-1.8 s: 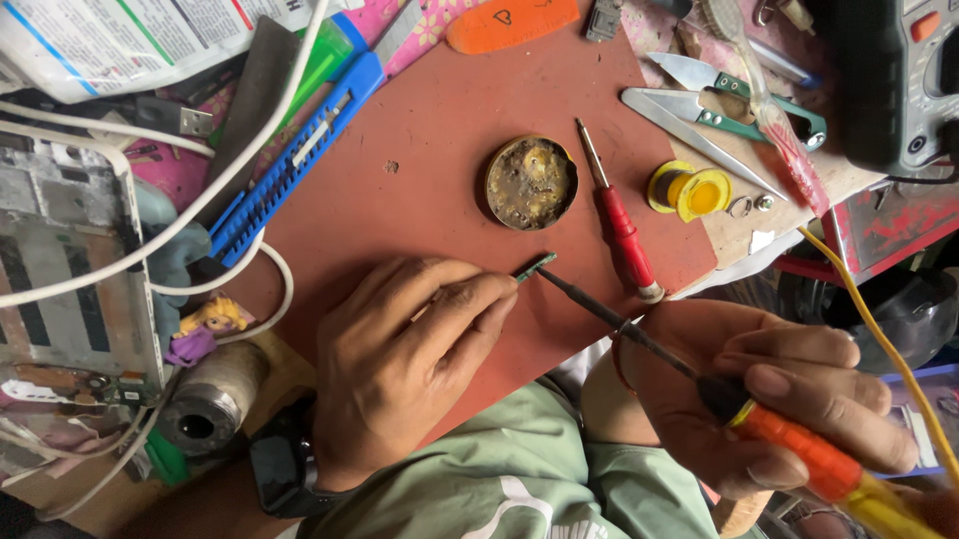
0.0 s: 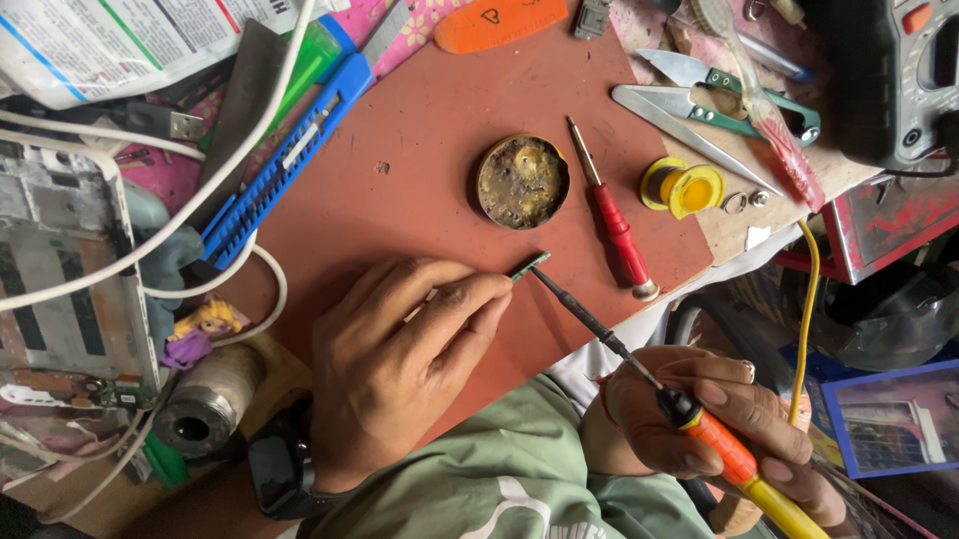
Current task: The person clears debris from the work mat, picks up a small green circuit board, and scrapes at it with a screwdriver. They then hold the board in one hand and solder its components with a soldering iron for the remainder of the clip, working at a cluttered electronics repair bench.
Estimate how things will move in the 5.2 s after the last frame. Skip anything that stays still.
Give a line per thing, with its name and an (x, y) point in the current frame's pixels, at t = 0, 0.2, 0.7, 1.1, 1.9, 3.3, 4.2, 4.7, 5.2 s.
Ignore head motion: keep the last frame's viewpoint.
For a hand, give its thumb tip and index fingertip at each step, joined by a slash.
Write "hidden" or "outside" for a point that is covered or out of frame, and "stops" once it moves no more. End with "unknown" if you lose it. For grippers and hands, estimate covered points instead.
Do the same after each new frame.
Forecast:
right hand: (720, 466)/(750, 431) (714, 460)/(743, 420) (725, 456)/(738, 421) (714, 468)/(746, 430) (713, 463)/(731, 437) (724, 466)/(740, 430) (727, 460)/(740, 442) (730, 461)/(744, 443) (716, 458)/(735, 434)

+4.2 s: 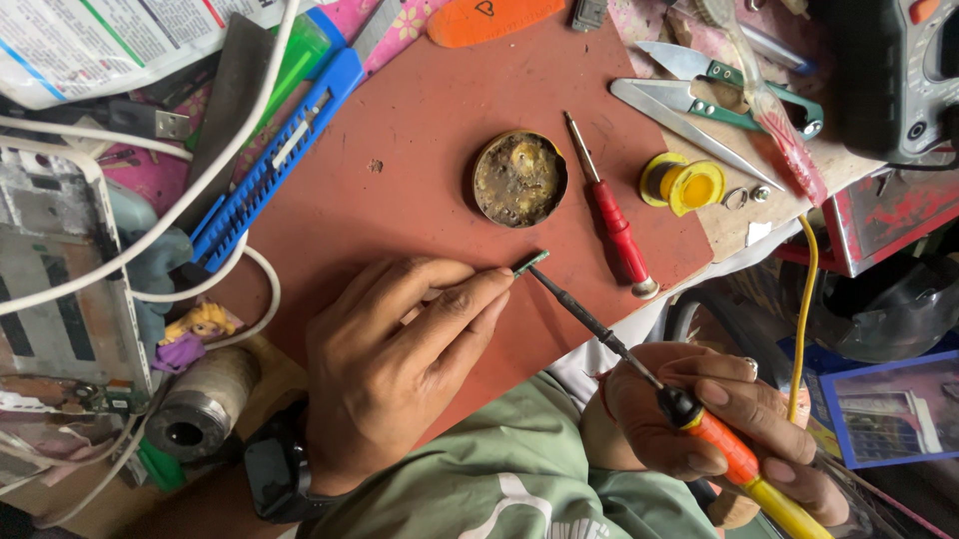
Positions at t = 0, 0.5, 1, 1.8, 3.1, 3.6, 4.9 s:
right hand: (728, 458)/(741, 439) (731, 459)/(744, 440) (718, 456)/(736, 431) (727, 460)/(759, 446) (731, 456)/(745, 430) (723, 460)/(744, 438) (720, 454)/(735, 459)

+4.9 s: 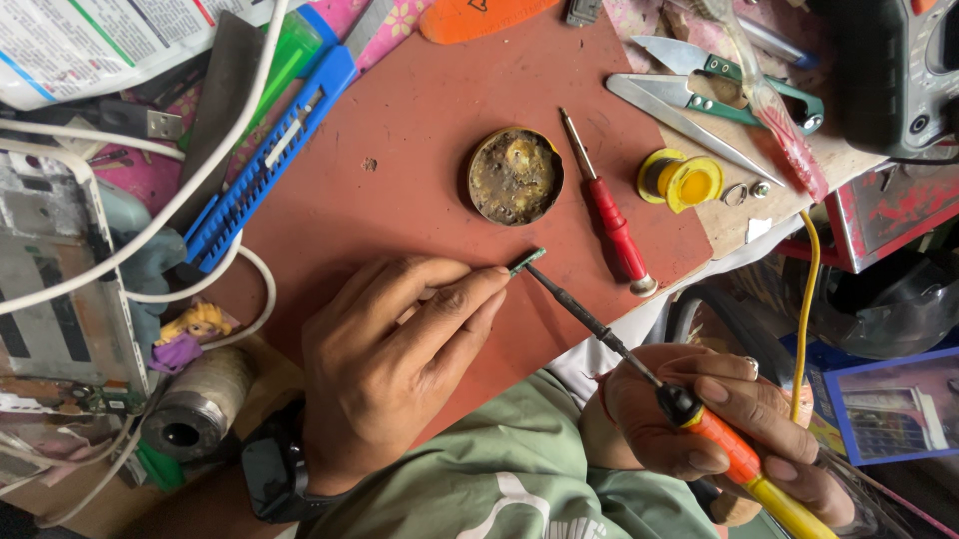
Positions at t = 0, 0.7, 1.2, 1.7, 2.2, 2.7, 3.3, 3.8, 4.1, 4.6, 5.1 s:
right hand: (722, 454)/(738, 459) (728, 459)/(754, 438) (734, 464)/(755, 439) (751, 456)/(753, 441) (731, 456)/(745, 433) (723, 459)/(731, 423) (725, 466)/(728, 425) (732, 463)/(744, 430) (721, 458)/(747, 420) (735, 454)/(762, 416) (721, 453)/(753, 421)

